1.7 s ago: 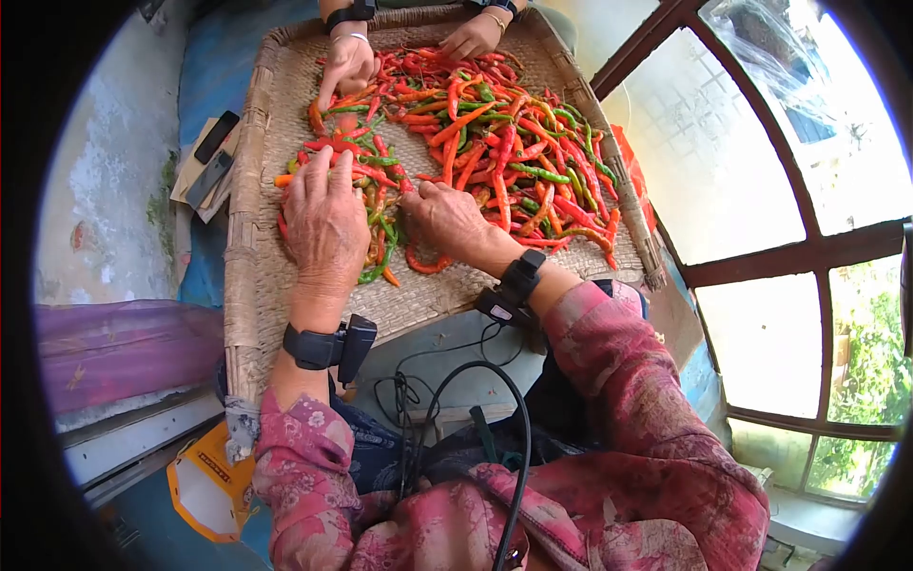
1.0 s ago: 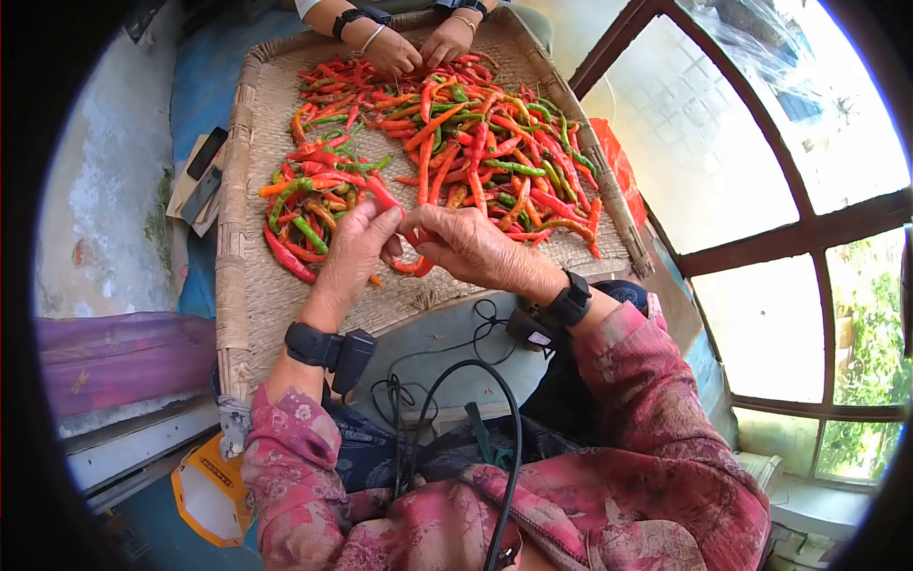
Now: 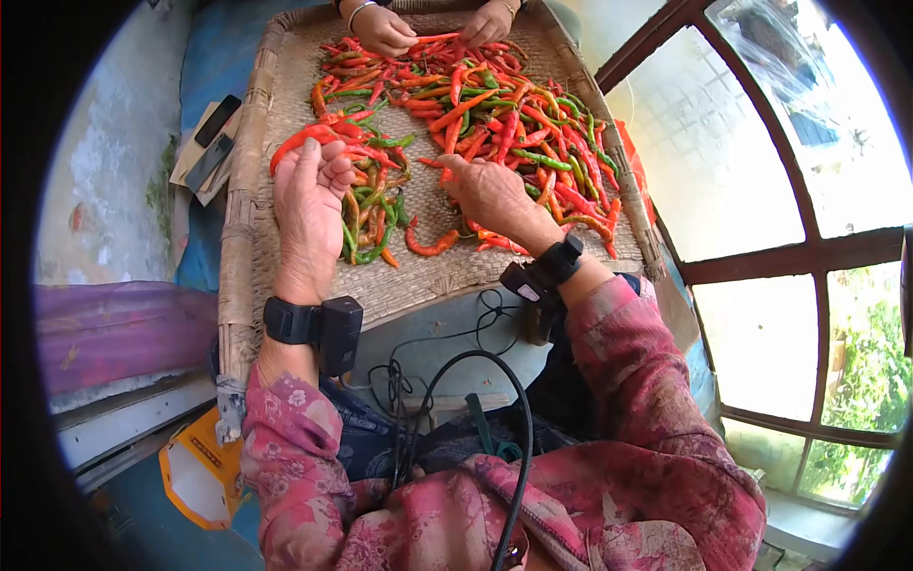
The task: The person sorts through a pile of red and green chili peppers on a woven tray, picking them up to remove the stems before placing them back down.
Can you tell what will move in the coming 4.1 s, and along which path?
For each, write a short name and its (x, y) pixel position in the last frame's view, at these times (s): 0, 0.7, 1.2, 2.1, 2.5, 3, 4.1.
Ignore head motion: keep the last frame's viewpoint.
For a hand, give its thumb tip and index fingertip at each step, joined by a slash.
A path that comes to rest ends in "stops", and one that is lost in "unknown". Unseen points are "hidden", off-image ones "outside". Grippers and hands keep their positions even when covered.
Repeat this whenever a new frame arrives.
slender red chili: (295, 141) (286, 178) stops
slender orange chili: (451, 141) (427, 170) (293, 152) (299, 129) stops
pointed red-orange chili: hidden hidden (448, 188) (400, 177) (344, 111) stops
C-shaped orange-red chili: (428, 250) (428, 250) (428, 250) (428, 250) (422, 247) (425, 167) (282, 156)
left hand: (311, 139)/(321, 136) (429, 186)/(437, 193) (331, 140)/(346, 133) (426, 183)/(427, 183) (382, 162)/(395, 151) (441, 194)/(441, 194) (443, 198)/(444, 189)
right hand: (453, 184)/(449, 159) (435, 221)/(432, 159) (472, 204)/(455, 187) (472, 171)/(473, 155) (453, 240)/(449, 234) (440, 207)/(448, 192) (444, 211)/(430, 184)

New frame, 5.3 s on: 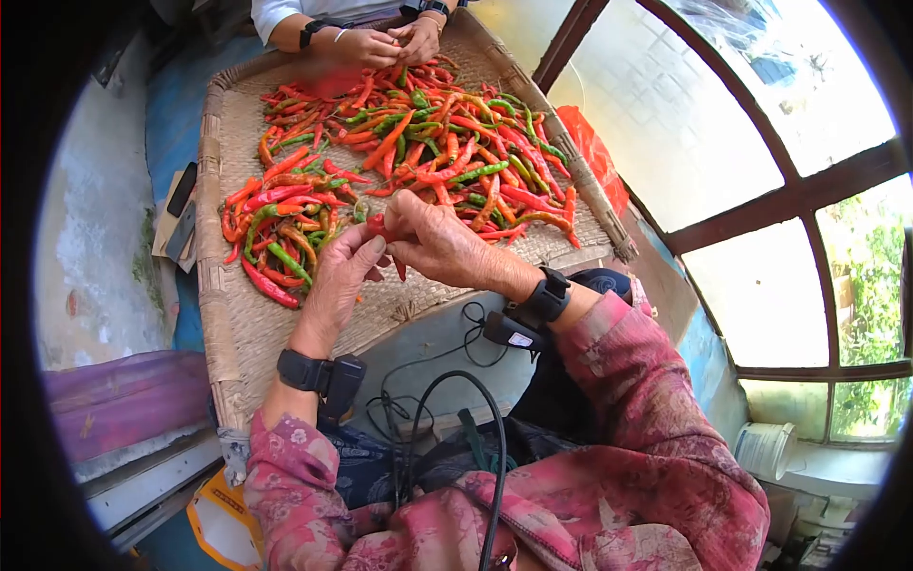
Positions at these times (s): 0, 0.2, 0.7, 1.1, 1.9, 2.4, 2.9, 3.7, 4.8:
dark red chili: (388, 238) (378, 243) (268, 199) hidden hidden hidden hidden hidden hidden
small orange-red chili: hidden hidden hidden hidden hidden (436, 191) (390, 202) hidden hidden
left hand: (380, 235)/(389, 227) (366, 226)/(378, 228) (289, 209)/(320, 196) (386, 242)/(379, 222) (353, 223)/(364, 226) (302, 211)/(323, 193) (380, 236)/(384, 225) (254, 218)/(287, 201) (394, 243)/(388, 238)
right hand: (395, 243)/(399, 230) (406, 257)/(406, 249) (425, 194)/(432, 176) (379, 220)/(378, 208) (427, 174)/(434, 178) (449, 199)/(454, 191) (411, 214)/(411, 207) (425, 217)/(418, 204) (378, 233)/(392, 230)

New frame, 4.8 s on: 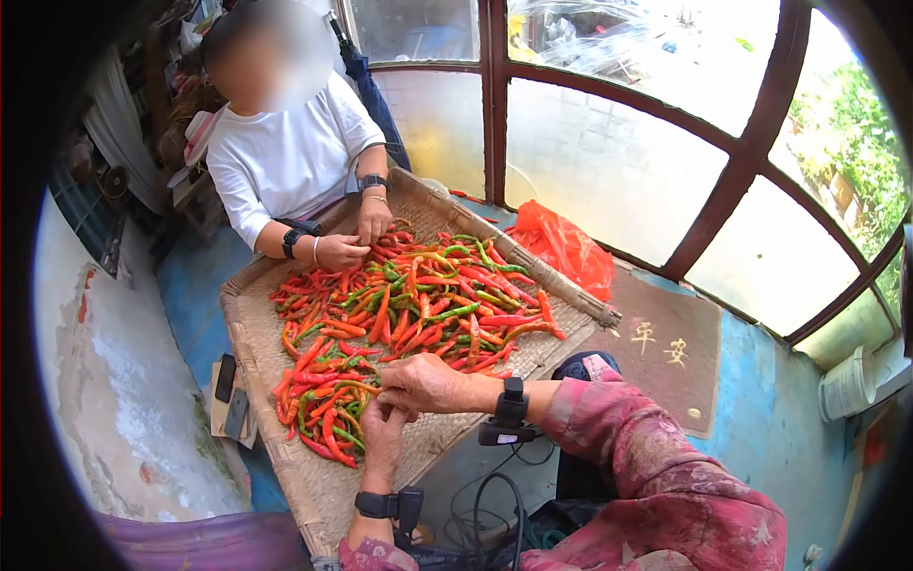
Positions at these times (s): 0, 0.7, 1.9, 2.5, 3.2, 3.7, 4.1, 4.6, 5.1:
thin brownish-orange chili: hidden hidden (431, 396) (384, 380) (321, 395) hidden hidden hidden hidden
plump red-orange chili: hidden hidden hidden hidden (392, 356) (368, 390) (303, 381) (303, 381) hidden
tapered orange-red chili: hidden hidden hidden hidden hidden hidden (422, 365) (402, 371) (377, 392)
left hand: (404, 399)/(401, 395) (370, 393)/(374, 386) (402, 398)/(397, 385) (391, 391)/(403, 397) (323, 397)/(299, 382) (382, 390)/(382, 384) (324, 394)/(340, 389) (390, 392)/(402, 389) (378, 389)/(386, 391)
right hand: (389, 396)/(399, 391) (391, 401)/(388, 389) (415, 372)/(408, 358) (387, 390)/(394, 377) (396, 363)/(395, 358) (378, 381)/(387, 389) (440, 378)/(448, 367) (423, 381)/(430, 374) (419, 374)/(417, 361)

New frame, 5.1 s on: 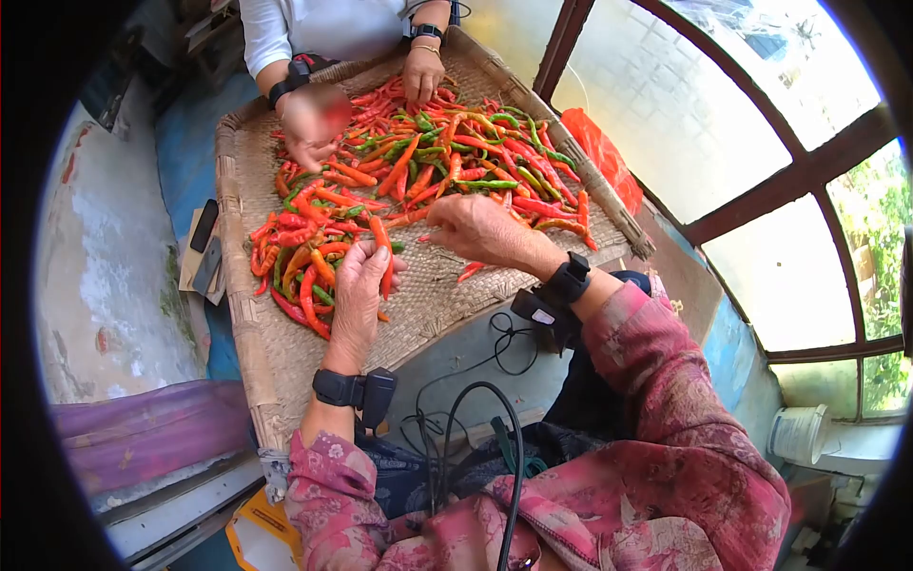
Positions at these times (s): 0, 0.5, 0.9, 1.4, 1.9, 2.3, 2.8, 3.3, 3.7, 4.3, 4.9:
tapered orange-red chili: (382, 248) (252, 229) hidden hidden hidden hidden hidden hidden hidden hidden hidden
long straight orange-red chili: hidden (414, 220) (405, 220) (352, 247) (276, 242) stops
dark green chili: hidden hidden hidden hidden hidden (398, 247) (329, 240) stops
thick orange chili: hidden hidden hidden hidden hidden hidden (429, 203) (390, 242) (394, 248) (272, 281) (289, 314)
left hand: (383, 245)/(391, 251) (305, 252)/(315, 220) (384, 256)/(385, 229) (366, 240)/(382, 255) (364, 246)/(376, 239) (427, 266)/(433, 269) (355, 249)/(373, 231) (399, 251)/(410, 247) (419, 262)/(418, 259) (342, 241)/(364, 248) (402, 251)/(406, 253)
right hand: (435, 239)/(435, 224) (437, 219)/(439, 207) (420, 229)/(415, 212) (410, 260)/(391, 234) (477, 200)/(472, 186) (410, 240)/(416, 241) (436, 231)/(437, 221) (416, 269)/(417, 246) (431, 276)/(436, 270) (434, 207)/(428, 195) (434, 228)/(449, 231)

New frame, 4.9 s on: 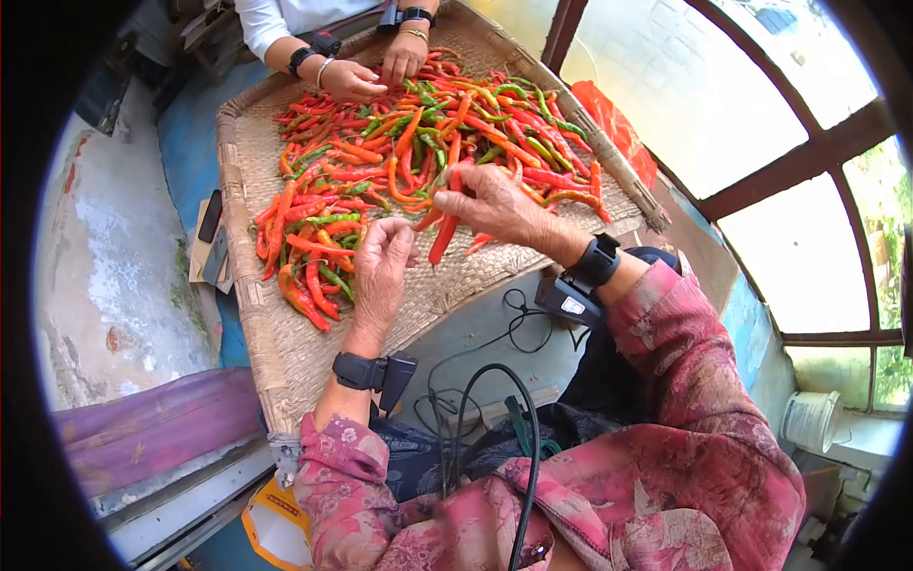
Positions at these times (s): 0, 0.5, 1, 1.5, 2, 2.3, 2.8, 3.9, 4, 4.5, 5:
small orange chili: (429, 218) (401, 225) (320, 243) hidden hidden hidden hidden hidden hidden hidden hidden
long red chili: (447, 228) (442, 244) (412, 226) (352, 227) (317, 243) stops
hooked orange chili: (395, 186) (395, 186) (395, 186) (395, 186) (395, 186) (413, 154) (307, 234) hidden hidden hidden hidden
yellow-green chili: hidden hidden hidden hidden hidden hidden (433, 204) (358, 231) (348, 229) hidden hidden
light green chili: hidden hidden hidden hidden hidden hidden hidden hidden hidden (414, 226) (376, 222)
left hand: (407, 227)/(412, 229) (419, 233)/(424, 228) (427, 236)/(428, 239) (375, 219)/(384, 211) (374, 225)/(401, 231) (413, 230)/(419, 229) (323, 227)/(358, 208) (372, 228)/(378, 225) (362, 228)/(373, 230) (418, 231)/(422, 231) (349, 226)/(364, 227)
right hand: (440, 202)/(455, 204) (427, 207)/(422, 199) (426, 218)/(439, 208) (440, 186)/(434, 170) (443, 199)/(446, 194) (421, 175)/(437, 178) (458, 211)/(466, 205) (434, 217)/(432, 203) (434, 217)/(431, 206) (427, 230)/(424, 223) (438, 192)/(431, 182)

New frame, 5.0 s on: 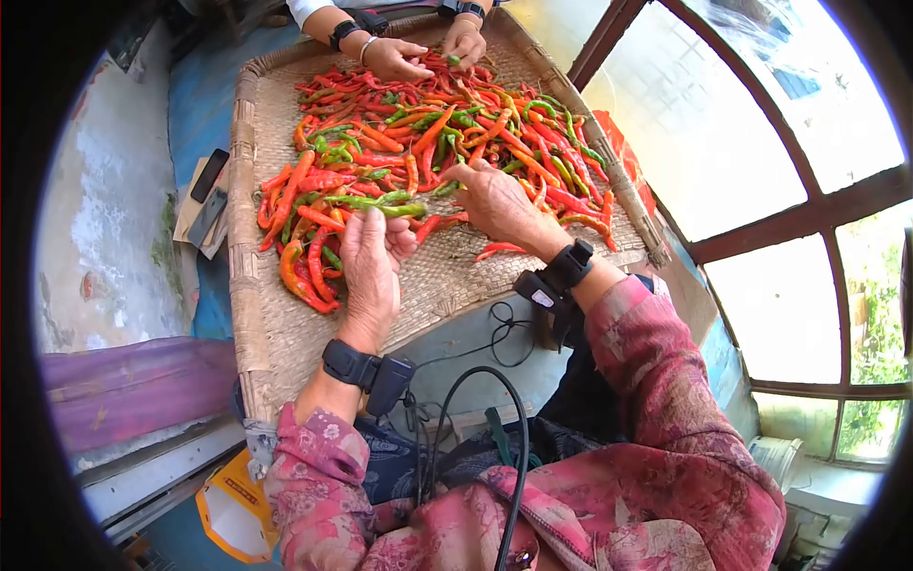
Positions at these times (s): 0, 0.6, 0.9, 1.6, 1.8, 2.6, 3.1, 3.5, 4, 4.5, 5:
light green chili: (391, 211) (373, 201) (373, 201) (373, 201) (373, 201) hidden hidden hidden hidden hidden hidden
wrinkled green chili: (447, 187) (425, 191) (401, 206) (350, 238) (351, 233) (382, 243) (400, 241) (365, 240) hidden hidden hidden
handful of orange and green chilies: hidden hidden hidden (433, 136) (432, 139) (512, 165) (537, 177) stops
curved orange chili: hidden hidden hidden hidden hidden hidden hidden (568, 129) (461, 224) (287, 220) (289, 230)
bright green chili: hidden hidden hidden hidden hidden hidden hidden (486, 190) (486, 190) (460, 191) (426, 193)
left hand: (370, 209)/(385, 213) (428, 230)/(422, 207) (443, 244)/(443, 224) (371, 223)/(375, 222) (369, 223)/(377, 228) (402, 239)/(417, 245) (406, 238)/(416, 244) (379, 231)/(400, 240) (457, 259)/(458, 256) (349, 213)/(372, 193) (417, 227)/(427, 226)
right hand: (460, 193)/(455, 181) (442, 222)/(444, 218) (430, 280)/(424, 264) (448, 209)/(413, 171) (442, 200)/(412, 167) (507, 151)/(507, 146) (568, 139)/(562, 139) (564, 124)/(563, 124) (451, 230)/(451, 214) (461, 221)/(479, 210) (445, 220)/(450, 214)

